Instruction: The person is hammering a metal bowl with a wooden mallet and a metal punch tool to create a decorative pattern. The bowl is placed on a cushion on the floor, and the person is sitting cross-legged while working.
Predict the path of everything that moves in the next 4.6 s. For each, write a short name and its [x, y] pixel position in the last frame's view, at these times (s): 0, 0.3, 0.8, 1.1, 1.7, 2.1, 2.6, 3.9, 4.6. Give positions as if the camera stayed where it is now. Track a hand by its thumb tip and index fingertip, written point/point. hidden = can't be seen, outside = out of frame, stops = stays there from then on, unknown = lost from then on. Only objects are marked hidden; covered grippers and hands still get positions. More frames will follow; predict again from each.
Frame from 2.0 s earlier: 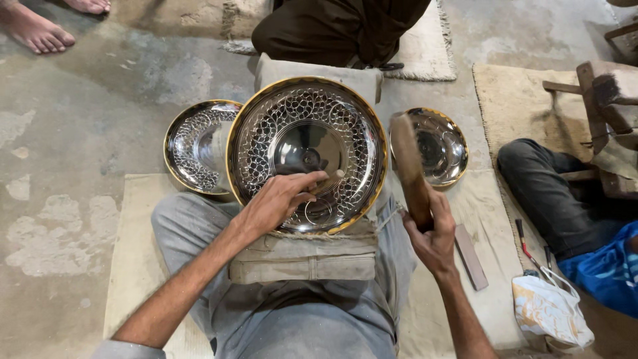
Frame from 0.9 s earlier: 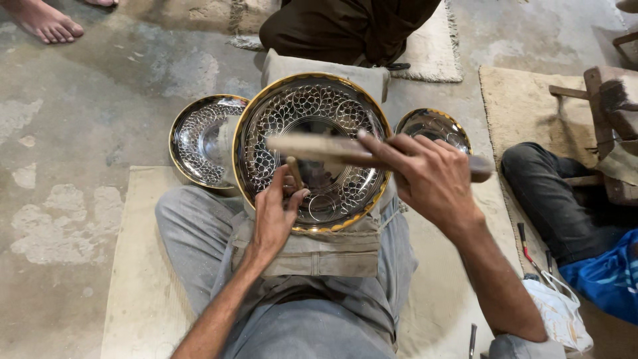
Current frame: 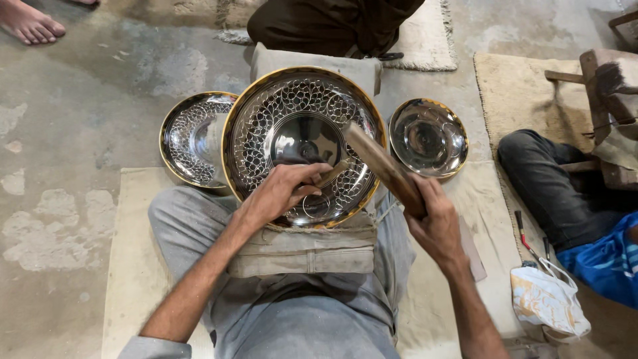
wooden mallet stick: [385, 170] [407, 180] [409, 190] [408, 201] [405, 226] [429, 218] [418, 201] [391, 195] [401, 225]
small metal punch: [333, 174] [333, 179] [333, 182] [333, 186] [338, 201] [314, 164] [316, 173] [333, 195] [334, 201]
left hand: [319, 193]/[330, 164] [321, 195]/[334, 167] [316, 195]/[333, 170] [318, 198]/[335, 175] [318, 202]/[341, 190] [313, 186]/[318, 156] [309, 192]/[317, 162] [313, 203]/[337, 183] [313, 196]/[334, 190]
right hand: [407, 207]/[411, 172] [407, 217]/[417, 185] [402, 214]/[412, 193] [402, 229]/[409, 203] [392, 240]/[400, 225] [392, 238]/[409, 225] [393, 230]/[399, 221] [390, 231]/[408, 204] [385, 234]/[398, 210]

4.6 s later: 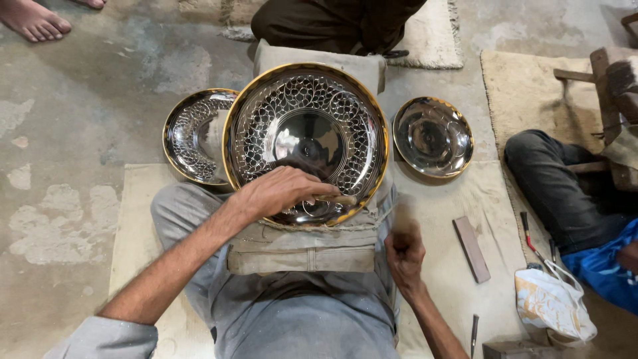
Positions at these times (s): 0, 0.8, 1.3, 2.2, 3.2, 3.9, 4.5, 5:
wooden mallet stick: [404, 224] [418, 161] [378, 135] [386, 157] [380, 170] [416, 174] [384, 197] [389, 219]
small metal punch: [336, 199] [321, 177] [306, 167] [291, 172] [328, 175] [330, 182] [335, 187] [336, 199]
left hand: [315, 194]/[337, 188] [308, 194]/[321, 162] [305, 189]/[302, 160] [304, 185]/[291, 164] [318, 192]/[329, 162] [316, 196]/[331, 168] [306, 198]/[335, 175] [310, 201]/[340, 187]
right hand: [388, 233]/[401, 209] [403, 203]/[419, 174] [401, 180]/[396, 142] [402, 164]/[367, 133] [409, 207]/[408, 165] [408, 216]/[412, 182] [405, 223]/[409, 203] [399, 239]/[407, 221]

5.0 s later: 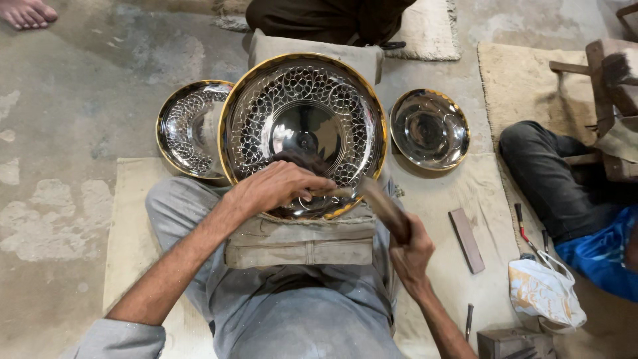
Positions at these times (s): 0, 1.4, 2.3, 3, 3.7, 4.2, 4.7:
wooden mallet stick: [386, 211] [339, 255] [433, 220] [383, 187] [378, 163] [372, 143] [382, 152]
small metal punch: [333, 192] [279, 146] [321, 175] [324, 181] [315, 172] [292, 164] [299, 166]
left hand: [306, 195]/[336, 180] [280, 170]/[279, 139] [308, 192]/[322, 162] [308, 196]/[328, 169] [303, 192]/[313, 160] [297, 185]/[288, 156] [305, 185]/[302, 158]
right hand: [395, 231]/[403, 214] [382, 253]/[371, 238] [384, 233]/[393, 231] [400, 218]/[407, 183] [402, 198]/[406, 159] [391, 159]/[375, 125] [405, 172]/[382, 132]

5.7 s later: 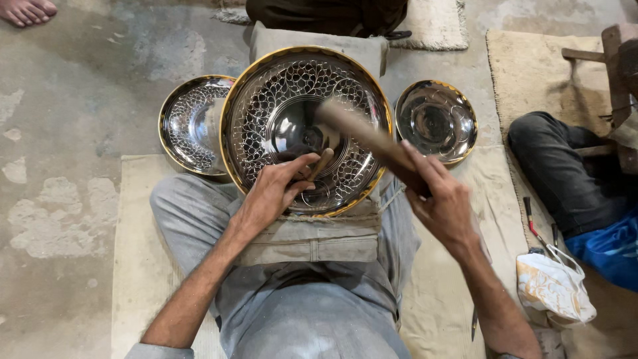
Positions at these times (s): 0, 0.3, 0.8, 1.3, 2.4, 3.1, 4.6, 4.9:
wooden mallet stick: [377, 148] [398, 149] [405, 205] [376, 241] [374, 235] [376, 182] [378, 148] [378, 148]
small metal punch: [318, 167] [322, 169] [333, 181] [334, 198] [329, 193] [315, 168] [281, 166] [308, 162]
left hand: [311, 187]/[318, 156] [313, 188]/[321, 157] [312, 196]/[334, 168] [313, 196]/[340, 188] [307, 195]/[333, 180] [300, 187]/[313, 157] [295, 179]/[278, 160] [307, 186]/[308, 155]
right hand: [408, 187]/[410, 142] [405, 201]/[416, 155] [396, 237]/[407, 207] [375, 285]/[390, 252] [366, 280]/[388, 251] [396, 233]/[408, 199] [389, 152]/[356, 126] [400, 171]/[388, 131]

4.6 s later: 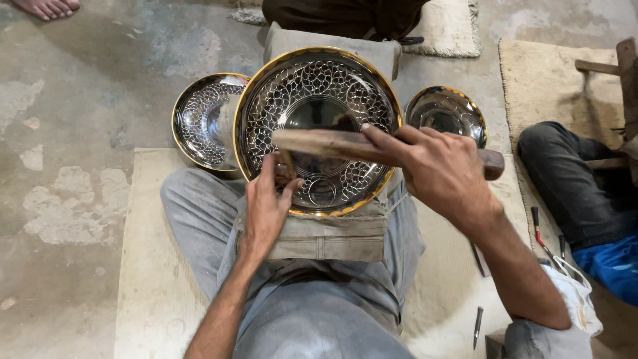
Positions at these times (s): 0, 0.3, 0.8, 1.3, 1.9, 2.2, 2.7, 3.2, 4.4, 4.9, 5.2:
wooden mallet stick: [387, 151] [387, 151] [402, 162] [386, 202] [400, 216] [387, 208] [380, 177] [378, 140] [393, 153] [402, 176] [391, 164]
small metal punch: [289, 166] [316, 163] [329, 171] [335, 185] [335, 185] [335, 186] [323, 172] [310, 163] [308, 165] [325, 169] [325, 170]
left hand: [302, 179]/[287, 159] [314, 186]/[316, 156] [314, 189]/[328, 158] [310, 199]/[335, 174] [315, 196]/[339, 172] [306, 195]/[336, 176] [309, 189]/[322, 159] [307, 186]/[307, 157] [313, 186]/[308, 156] [316, 191]/[324, 159] [316, 192]/[323, 160]
right hand: [398, 155]/[366, 128] [408, 175]/[398, 134] [410, 208]/[420, 161] [410, 233]/[410, 199] [399, 251]/[411, 213] [404, 248]/[410, 213] [414, 211]/[412, 179] [409, 185]/[407, 139] [414, 171]/[390, 131] [423, 205]/[412, 161] [424, 203]/[420, 162]

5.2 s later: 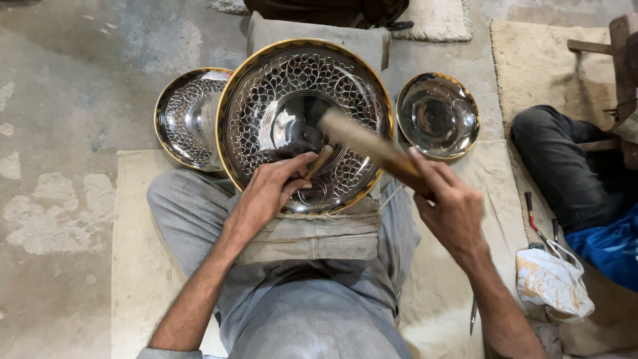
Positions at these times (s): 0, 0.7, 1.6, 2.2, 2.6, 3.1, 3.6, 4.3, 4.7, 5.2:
wooden mallet stick: [384, 155] [384, 168] [400, 203] [387, 207] [380, 187] [391, 166] [384, 145] [404, 157] [401, 151] [398, 154]
small metal punch: [317, 164] [319, 166] [330, 177] [323, 172] [321, 175] [307, 163] [288, 164] [305, 157] stops
left hand: [309, 186]/[314, 154] [311, 187]/[318, 154] [310, 190]/[328, 164] [308, 189]/[323, 159] [303, 190]/[322, 160] [304, 185]/[305, 154] [297, 185]/[284, 156] [306, 180]/[301, 148] [306, 182]/[303, 150] [307, 182]/[306, 151]
right hand: [419, 193]/[413, 152] [415, 199]/[407, 161] [400, 237]/[408, 200] [403, 245]/[408, 206] [412, 221]/[405, 184] [408, 187]/[394, 151] [399, 157]/[369, 130] [420, 172]/[399, 135] [416, 169]/[393, 134] [412, 172]/[393, 139]

